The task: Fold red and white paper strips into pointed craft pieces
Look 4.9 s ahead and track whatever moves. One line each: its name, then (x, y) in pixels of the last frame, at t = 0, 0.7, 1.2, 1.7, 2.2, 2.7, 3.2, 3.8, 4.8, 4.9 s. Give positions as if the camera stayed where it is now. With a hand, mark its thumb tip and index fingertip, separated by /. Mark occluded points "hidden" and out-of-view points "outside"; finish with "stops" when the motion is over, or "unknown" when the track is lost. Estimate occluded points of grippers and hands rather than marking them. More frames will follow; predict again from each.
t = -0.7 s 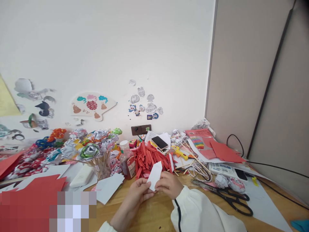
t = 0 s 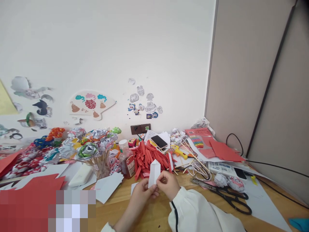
white folded paper strip: (154, 174) (154, 175) (155, 183) (155, 188) (156, 191) (158, 192) (158, 191) (160, 193) (160, 195) (160, 196)
left hand: (158, 184)/(156, 185) (158, 185)/(156, 186) (151, 184)/(151, 186) (151, 178)/(152, 183) (150, 178)/(150, 183) (153, 179)/(152, 184) (153, 180)/(152, 184) (156, 185)/(155, 187) stops
right hand: (158, 181)/(158, 182) (158, 182)/(158, 181) (163, 172)/(162, 165) (157, 181)/(153, 176) (158, 181)/(151, 180) (158, 180)/(152, 179) (158, 181)/(152, 179) (157, 179)/(156, 181) (156, 183)/(155, 184) (157, 183)/(155, 184)

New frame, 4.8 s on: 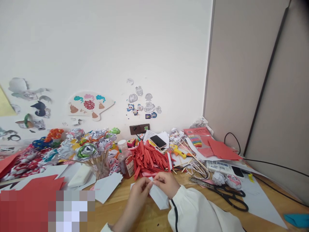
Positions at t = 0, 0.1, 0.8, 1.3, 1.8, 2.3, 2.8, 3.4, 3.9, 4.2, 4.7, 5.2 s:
white folded paper strip: (158, 195) (159, 195) (157, 190) (157, 189) (152, 179) (152, 178) (153, 181) (154, 185) (154, 185) (155, 185) (154, 186) (156, 188)
left hand: (154, 182)/(152, 189) (155, 183)/(152, 189) (153, 182)/(149, 189) (151, 181)/(150, 190) (146, 176)/(146, 176) (146, 177)/(146, 174) (147, 176)/(148, 179) (152, 182)/(151, 184) (152, 182)/(150, 186) (151, 182)/(150, 186) (152, 185)/(149, 193) (156, 188)/(154, 190)
right hand: (155, 182)/(153, 184) (155, 182)/(154, 183) (157, 180)/(155, 183) (156, 179)/(155, 182) (159, 174)/(158, 174) (159, 174)/(158, 171) (160, 175)/(156, 175) (156, 182)/(154, 180) (159, 181)/(157, 180) (160, 180)/(157, 180) (161, 174)/(156, 172) (156, 179)/(157, 183)

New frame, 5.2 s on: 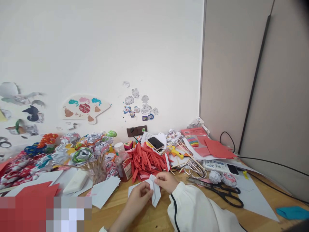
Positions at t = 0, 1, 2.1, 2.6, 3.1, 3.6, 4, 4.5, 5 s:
white folded paper strip: (154, 190) (152, 185) (149, 182) (150, 183) (150, 183) (149, 185) (149, 186) stops
left hand: (154, 190)/(152, 192) (149, 183)/(149, 181) (142, 181)/(144, 179) (144, 182)/(145, 181) (142, 182)/(145, 179) (143, 181)/(145, 182) (147, 185)/(147, 184) stops
right hand: (154, 181)/(155, 185) (153, 188)/(153, 185) (157, 181)/(154, 177) (158, 179)/(155, 177) (158, 178)/(155, 177) (160, 179)/(155, 181) (156, 182)/(153, 182) (155, 184)/(153, 185) (155, 183)/(154, 186)

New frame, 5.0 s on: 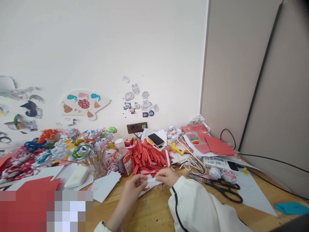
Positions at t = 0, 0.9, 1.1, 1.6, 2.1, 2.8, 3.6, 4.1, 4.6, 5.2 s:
left hand: (149, 182)/(147, 180) (146, 177)/(145, 181) (145, 176)/(146, 180) (146, 176)/(147, 181) (145, 176)/(145, 184) (152, 184)/(150, 193) (151, 182)/(151, 182) (149, 182)/(148, 181) (153, 185)/(152, 187) (147, 179)/(146, 180)
right hand: (155, 179)/(154, 181) (155, 178)/(154, 180) (155, 177)/(154, 181) (155, 177)/(154, 180) (156, 175)/(156, 178) (156, 184)/(156, 184) (155, 182)/(153, 179) (156, 181)/(155, 179) (153, 185)/(154, 185) (158, 177)/(161, 180)

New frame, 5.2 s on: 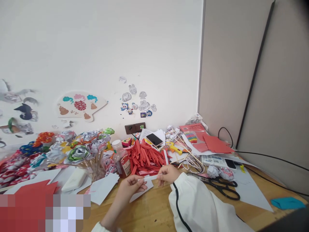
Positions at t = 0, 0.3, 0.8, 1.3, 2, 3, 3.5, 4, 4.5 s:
white folded paper strip: (151, 178) (149, 175) (148, 173) (154, 163) (165, 157) stops
white paper slip: (143, 190) (143, 190) (143, 190) (143, 190) hidden (146, 185) (149, 186) (149, 190) (150, 186)
left hand: (145, 179)/(144, 181) (142, 175)/(141, 178) (140, 173)/(140, 176) (141, 176)/(141, 173) unknown
right hand: (157, 177)/(159, 180) (156, 174)/(158, 178) (158, 172)/(160, 176) (163, 162)/(166, 168) (170, 157)/(172, 165) (152, 185)/(151, 182) (152, 177)/(153, 169) (153, 176)/(153, 169) (154, 174)/(154, 169)

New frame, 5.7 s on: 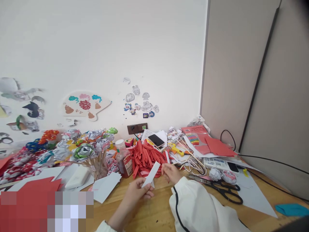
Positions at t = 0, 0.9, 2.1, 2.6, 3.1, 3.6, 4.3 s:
left hand: (154, 185)/(151, 185) (153, 183)/(154, 184) (152, 184)/(153, 187) (156, 189)/(154, 187) (156, 189)/(154, 185) (152, 188)/(147, 169) (152, 181)/(150, 184)
right hand: (163, 164)/(163, 174) (152, 190)/(148, 186) (152, 187)/(152, 186) (154, 185)/(153, 185) (154, 183)/(153, 176) (154, 182)/(155, 171) (154, 182)/(154, 172)

